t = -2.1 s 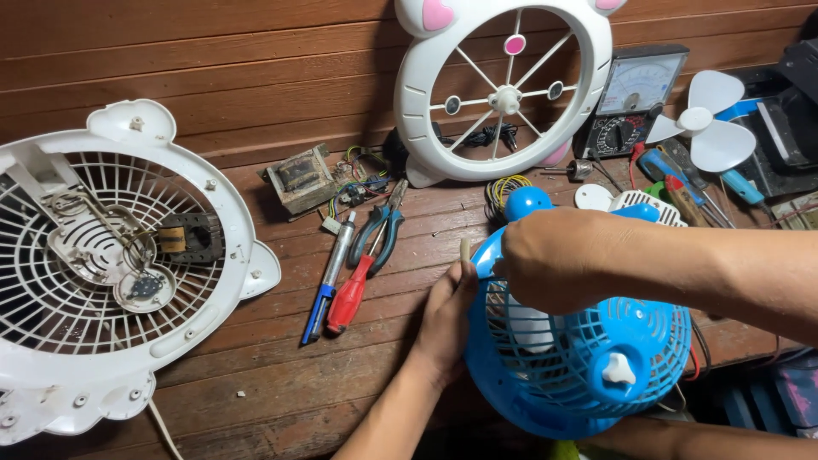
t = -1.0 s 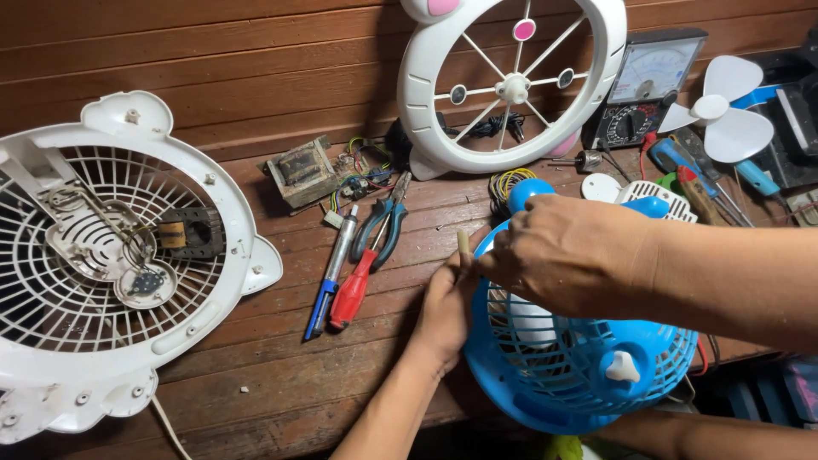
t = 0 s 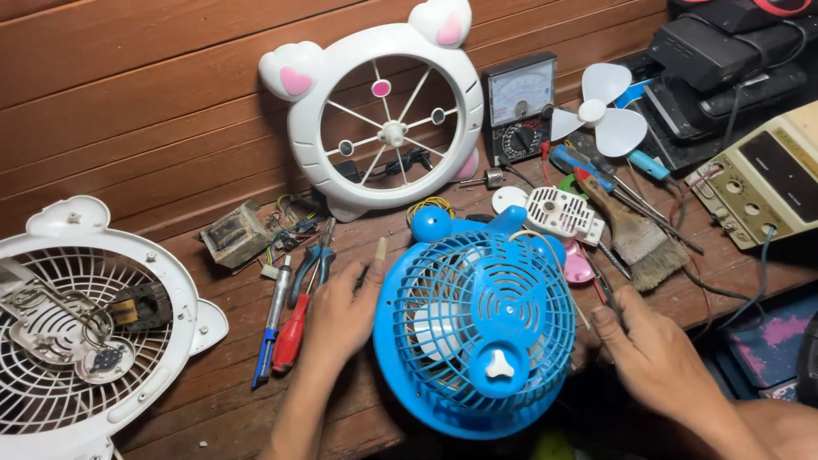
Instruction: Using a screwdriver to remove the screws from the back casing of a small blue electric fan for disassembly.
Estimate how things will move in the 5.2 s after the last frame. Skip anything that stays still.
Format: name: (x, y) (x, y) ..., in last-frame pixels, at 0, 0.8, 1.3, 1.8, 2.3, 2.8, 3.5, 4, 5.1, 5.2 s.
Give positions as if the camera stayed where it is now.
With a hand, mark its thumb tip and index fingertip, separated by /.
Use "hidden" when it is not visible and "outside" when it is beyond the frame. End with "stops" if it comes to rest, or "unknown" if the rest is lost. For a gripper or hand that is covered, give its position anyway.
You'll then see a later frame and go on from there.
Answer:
small blue electric fan: (474, 323) (471, 301) (446, 279) (452, 277) (412, 310) (394, 311) (392, 311) (392, 312) (381, 311) (383, 308)
thin dark-handled screwdriver: (605, 286) (618, 280) (594, 255) (600, 173) (437, 167) (495, 207) (503, 313) hidden hidden hidden
left hand: (381, 262)/(379, 273) (374, 246)/(381, 267) (317, 327)/(329, 292) (339, 411)/(355, 358) (307, 352)/(333, 330) (330, 359)/(304, 335) (325, 347)/(304, 334) (315, 359)/(298, 345) (497, 325)/(492, 299) (495, 296)/(499, 282)
right hand: (598, 313)/(618, 327) (583, 303)/(607, 307) (562, 275)/(579, 286) (547, 207)/(580, 216) (417, 205)/(418, 184) (506, 263)/(522, 254) (542, 322)/(542, 320) (512, 318)/(505, 313) (490, 301)/(519, 286) (510, 283)/(530, 296)

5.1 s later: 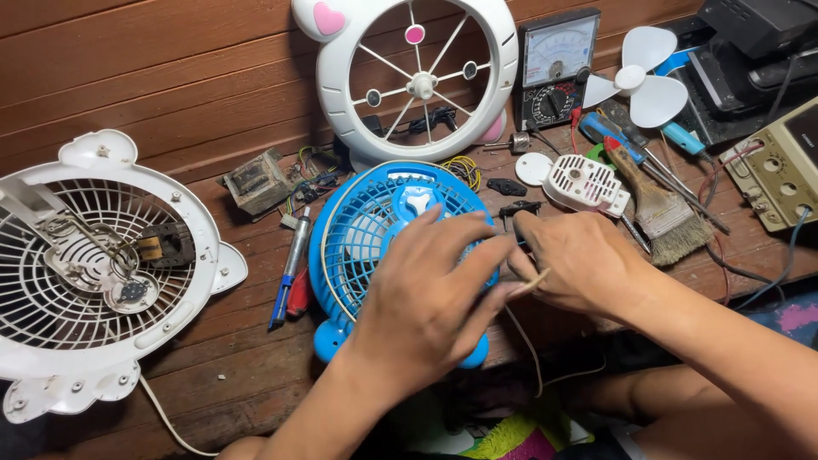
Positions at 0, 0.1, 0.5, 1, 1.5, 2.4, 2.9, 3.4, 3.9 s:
small blue electric fan: (399, 262) (400, 262) (411, 269) (389, 252) (367, 238) (398, 261) (398, 271) (389, 267) (387, 260)
thin dark-handled screwdriver: hidden hidden (507, 245) hidden hidden (530, 251) (531, 244) hidden hidden
left hand: (517, 282)/(514, 256) (515, 257)/(520, 243) (410, 241)/(386, 181) (348, 234)/(343, 189) (335, 231)/(334, 190) (332, 237)/(342, 208) (337, 247)/(341, 210) (347, 260)/(337, 217) (337, 253)/(336, 213)
right hand: (505, 269)/(536, 256) (526, 253)/(546, 267) (504, 243)/(540, 253) (525, 253)/(544, 260) (566, 283)/(578, 283) (518, 259)/(519, 247) (516, 254)/(531, 256) (523, 247)/(551, 263) (544, 243)/(527, 251)

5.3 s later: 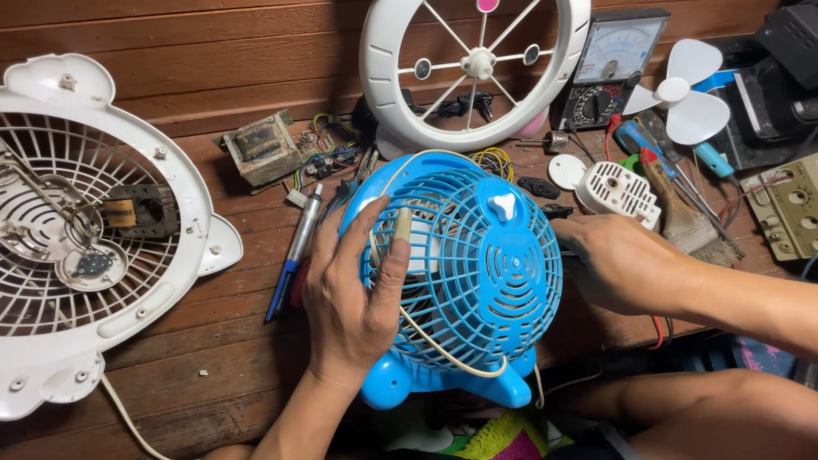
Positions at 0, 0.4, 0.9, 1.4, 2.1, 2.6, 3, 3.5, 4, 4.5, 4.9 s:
thin dark-handled screwdriver: (569, 254) hidden hidden hidden (559, 254) (570, 242) (552, 255) (558, 255) (553, 255) (548, 255) (555, 254)
left hand: (398, 246)/(384, 201) (388, 238)/(383, 202) (390, 239)/(385, 202) (388, 235)/(383, 203) (390, 236)/(386, 204) (384, 233)/(381, 197) (385, 235)/(380, 198) (388, 236)/(383, 199) (384, 234)/(380, 197) (382, 231)/(386, 199) (379, 219)/(382, 191)
right hand: (583, 259)/(560, 255) (551, 256)/(579, 257) (549, 250)/(566, 241) (554, 242)/(581, 264) (574, 265)/(565, 259) (550, 244)/(564, 240) (554, 243)/(578, 267) (583, 265)/(570, 253) (539, 263)/(576, 257) (548, 268)/(550, 226) (565, 234)/(559, 212)

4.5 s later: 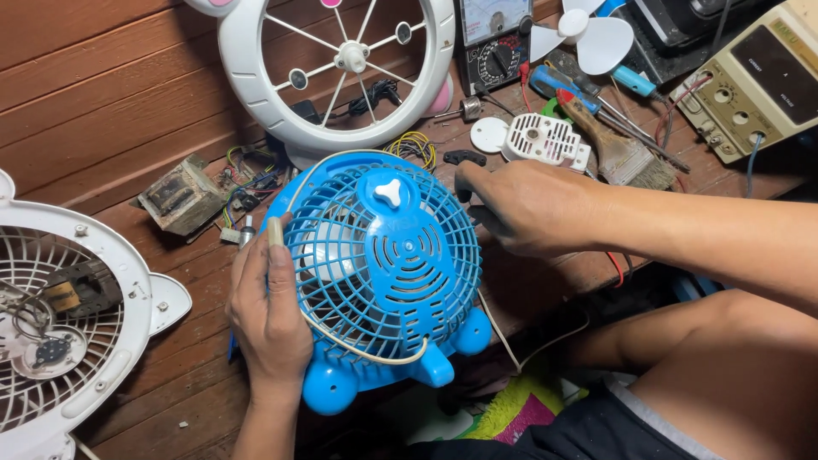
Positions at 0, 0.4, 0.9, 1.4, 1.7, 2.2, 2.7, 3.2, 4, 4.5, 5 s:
thin dark-handled screwdriver: (478, 224) (478, 221) hidden hidden hidden (483, 223) (480, 224) (488, 221) (486, 224) (490, 225) (527, 188)
left hand: (273, 251)/(285, 216) (264, 240)/(281, 209) (281, 235)/(301, 210) (272, 214)/(290, 209) (279, 203)/(283, 205) (275, 202)/(270, 198) (266, 209)/(267, 202) (265, 210)/(282, 202) (265, 212)/(286, 206) (265, 213)/(280, 202) (266, 216)/(287, 212)
right hand: (481, 236)/(472, 194) (479, 200)/(472, 179) (465, 201)/(462, 171) (467, 213)/(458, 187) (471, 213)/(458, 188) (481, 235)/(462, 200) (489, 226)/(485, 197) (482, 236)/(478, 209) (497, 238)/(491, 210) (492, 237)/(495, 211) (552, 196)/(524, 169)

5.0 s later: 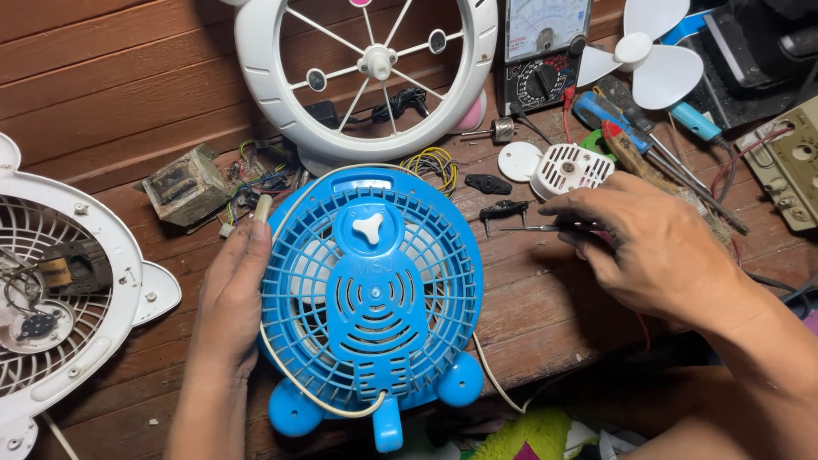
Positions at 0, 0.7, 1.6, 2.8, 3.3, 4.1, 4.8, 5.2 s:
small blue electric fan: (372, 289) (374, 294) (380, 299) (449, 254) (481, 232) (419, 240) stops
thin dark-handled screwdriver: (556, 227) (540, 247) hidden hidden hidden hidden hidden hidden
left hand: (263, 224)/(289, 219) (257, 226)/(274, 202) (263, 234)/(273, 224) (447, 285)/(392, 183) (402, 272)/(320, 204) (309, 250)/(281, 215) (327, 253)/(298, 219) (321, 253)/(288, 225)
right hand: (584, 241)/(556, 207) (548, 250)/(550, 238) (473, 409)/(483, 232) (509, 210)/(478, 185) (517, 187)/(500, 163) (574, 158)/(569, 151) (552, 332)/(570, 239) (548, 331)/(570, 251)

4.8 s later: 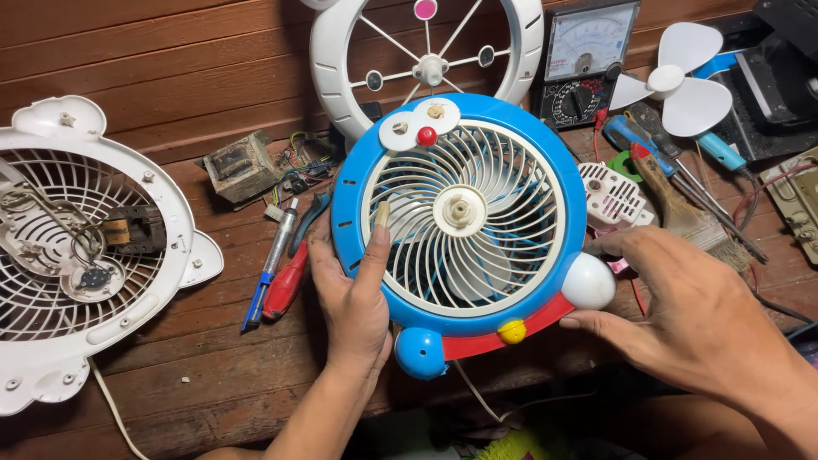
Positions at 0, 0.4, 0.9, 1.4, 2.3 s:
left hand: (378, 229)/(351, 199) (370, 230)/(340, 204) (365, 234)/(334, 210) (351, 232)/(330, 210) (339, 237)/(316, 197)
right hand: (575, 329)/(599, 243) (572, 325)/(600, 251) (574, 324)/(590, 259) (580, 332)/(601, 252) (598, 352)/(628, 284)

